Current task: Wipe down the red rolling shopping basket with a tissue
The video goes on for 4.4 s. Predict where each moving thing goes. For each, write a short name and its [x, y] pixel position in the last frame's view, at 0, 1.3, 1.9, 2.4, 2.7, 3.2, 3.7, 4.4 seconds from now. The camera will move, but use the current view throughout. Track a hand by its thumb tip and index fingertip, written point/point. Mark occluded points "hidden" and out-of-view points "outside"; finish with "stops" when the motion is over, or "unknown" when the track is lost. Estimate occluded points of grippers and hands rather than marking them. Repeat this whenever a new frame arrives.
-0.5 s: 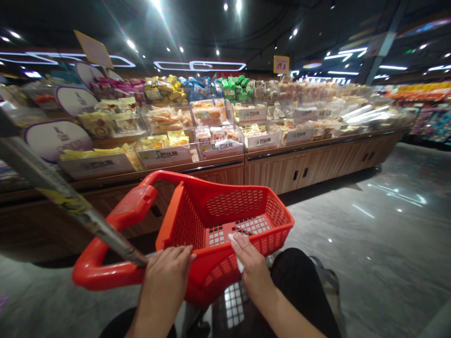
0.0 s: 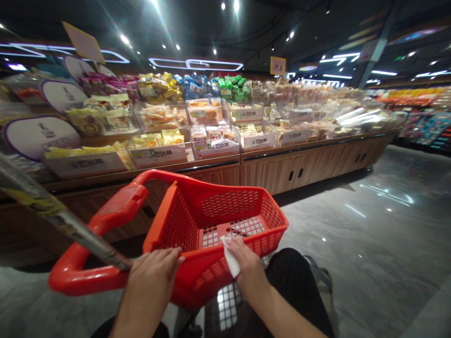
red rolling shopping basket: [202, 230] [197, 232] [198, 231] [196, 233] [196, 232] [195, 231] [189, 234] [181, 237]
white tissue: [230, 255] [245, 240] [254, 237] [254, 238] [254, 240] [264, 235] [259, 242] [253, 248]
left hand: [180, 256]/[180, 251] [170, 261]/[170, 253] [171, 259]/[170, 253] [166, 259]/[164, 254] [184, 259]/[182, 247] [215, 247]/[213, 253] [207, 251]/[204, 255] [198, 256]/[196, 257]
right hand: [240, 260]/[225, 243] [255, 248]/[240, 238] [261, 244]/[246, 232] [255, 242]/[250, 232] [262, 247]/[247, 233] [271, 250]/[256, 231] [268, 258]/[251, 237] [267, 263]/[249, 241]

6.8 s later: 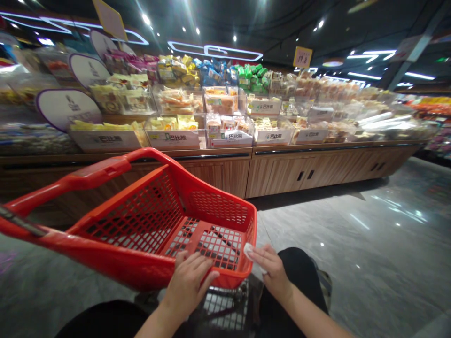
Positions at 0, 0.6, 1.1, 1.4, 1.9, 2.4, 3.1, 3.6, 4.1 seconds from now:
red rolling shopping basket: [173, 228] [171, 230] [173, 235] [173, 234] [173, 236] [174, 245] [187, 226] stops
white tissue: [249, 253] [249, 241] [248, 241] [247, 247] [251, 235] [257, 250] [252, 258] [252, 250] [245, 257]
left hand: [215, 269]/[215, 268] [209, 274]/[212, 271] [201, 285]/[203, 279] [203, 287]/[204, 280] [206, 284]/[207, 280] [204, 304]/[206, 300] [228, 298]/[224, 284] [225, 286]/[221, 296] [224, 288]/[221, 300]
right hand: [261, 262]/[248, 254] [260, 250]/[247, 245] [259, 253]/[245, 246] [261, 257]/[245, 250] [268, 247]/[249, 239] [269, 256]/[253, 254] [263, 270]/[246, 259] [265, 274]/[246, 252] [259, 280]/[240, 261]

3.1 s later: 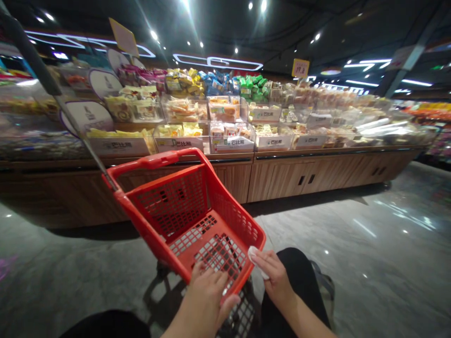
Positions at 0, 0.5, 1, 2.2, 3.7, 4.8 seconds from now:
white tissue: [255, 257] [255, 249] [248, 256] [256, 253] [243, 264] [232, 256]
left hand: [233, 294]/[230, 281] [230, 283]/[226, 294] [230, 285]/[226, 298] [223, 297]/[220, 309] [208, 292]/[204, 293] [226, 283]/[222, 292]
right hand: [266, 269]/[250, 257] [268, 273]/[250, 251] [262, 279]/[244, 259] [270, 270]/[253, 257] [255, 278]/[239, 270] [244, 271]/[228, 259]

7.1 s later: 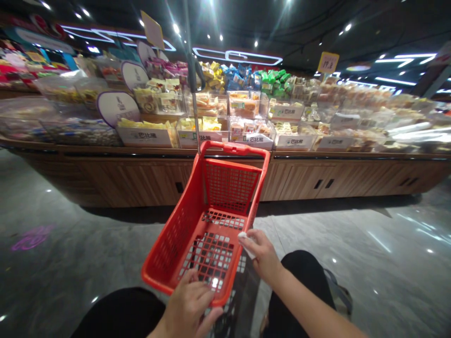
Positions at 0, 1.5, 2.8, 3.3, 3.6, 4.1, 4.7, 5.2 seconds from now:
white tissue: [245, 241] [242, 242] [256, 223] [259, 217] [255, 224] [261, 223] [272, 214] [259, 222]
left hand: [217, 303]/[214, 307] [223, 276]/[227, 269] [214, 273]/[219, 266] [209, 275]/[216, 268] [203, 275]/[211, 270] [194, 276]/[201, 267] [189, 266]/[186, 273] [236, 231]/[231, 237]
right hand: [256, 256]/[236, 241] [253, 256]/[235, 237] [262, 236]/[248, 220] [266, 231]/[252, 214] [267, 237]/[251, 219] [272, 238]/[256, 219] [281, 227]/[268, 209] [269, 231]/[256, 214]

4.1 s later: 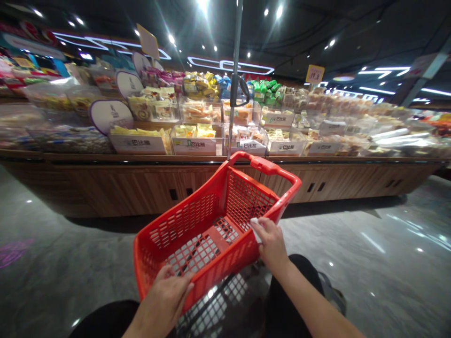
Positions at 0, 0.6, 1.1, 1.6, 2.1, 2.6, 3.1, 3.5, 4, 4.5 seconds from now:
red rolling shopping basket: [214, 235] [211, 236] [207, 231] [202, 228] [200, 220] [200, 219] [200, 218] [205, 217] [206, 217] [202, 219]
white tissue: [255, 228] [266, 218] [253, 227] [257, 224] [266, 211] [281, 204] [264, 214] [268, 214] [283, 206] [294, 206]
left hand: [188, 285]/[196, 275] [182, 275]/[180, 283] [231, 237]/[226, 243] [224, 239]/[218, 246] [214, 243]/[213, 244] unknown
right hand: [266, 242]/[250, 224] [274, 232]/[261, 213] [263, 236]/[250, 219] [269, 231]/[255, 215] [279, 223]/[264, 208] [289, 225]/[274, 206] [272, 228]/[261, 212] [278, 224]/[266, 209] [291, 226]/[277, 207] [307, 229]/[290, 206]

